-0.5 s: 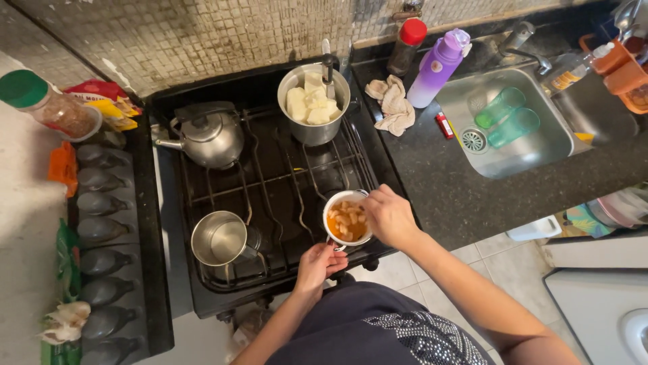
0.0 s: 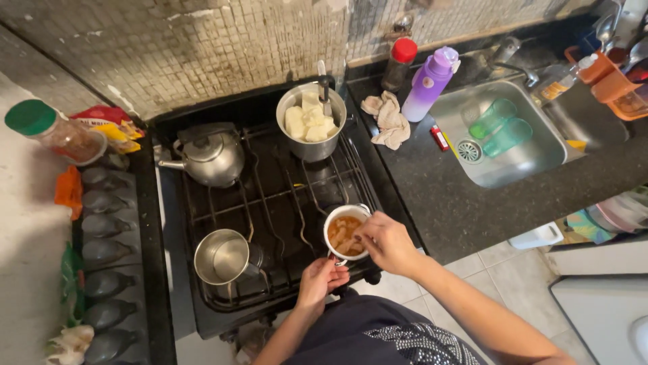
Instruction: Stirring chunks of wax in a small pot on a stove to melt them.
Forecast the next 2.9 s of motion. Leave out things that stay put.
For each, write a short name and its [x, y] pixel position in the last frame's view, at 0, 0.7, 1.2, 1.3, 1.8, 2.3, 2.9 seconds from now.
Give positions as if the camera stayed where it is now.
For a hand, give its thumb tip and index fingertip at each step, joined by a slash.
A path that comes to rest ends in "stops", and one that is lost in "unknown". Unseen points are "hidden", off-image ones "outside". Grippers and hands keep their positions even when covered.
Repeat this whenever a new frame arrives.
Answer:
small stirring spoon: [350, 241] [350, 236] [358, 223] [353, 234] [358, 224] [349, 246] [359, 233]
right hand: [365, 240]/[360, 235] [359, 239]/[354, 232] [364, 224]/[362, 221] [362, 237]/[355, 230] [369, 226]/[363, 221] [358, 245]/[355, 238] [367, 241]/[364, 236]

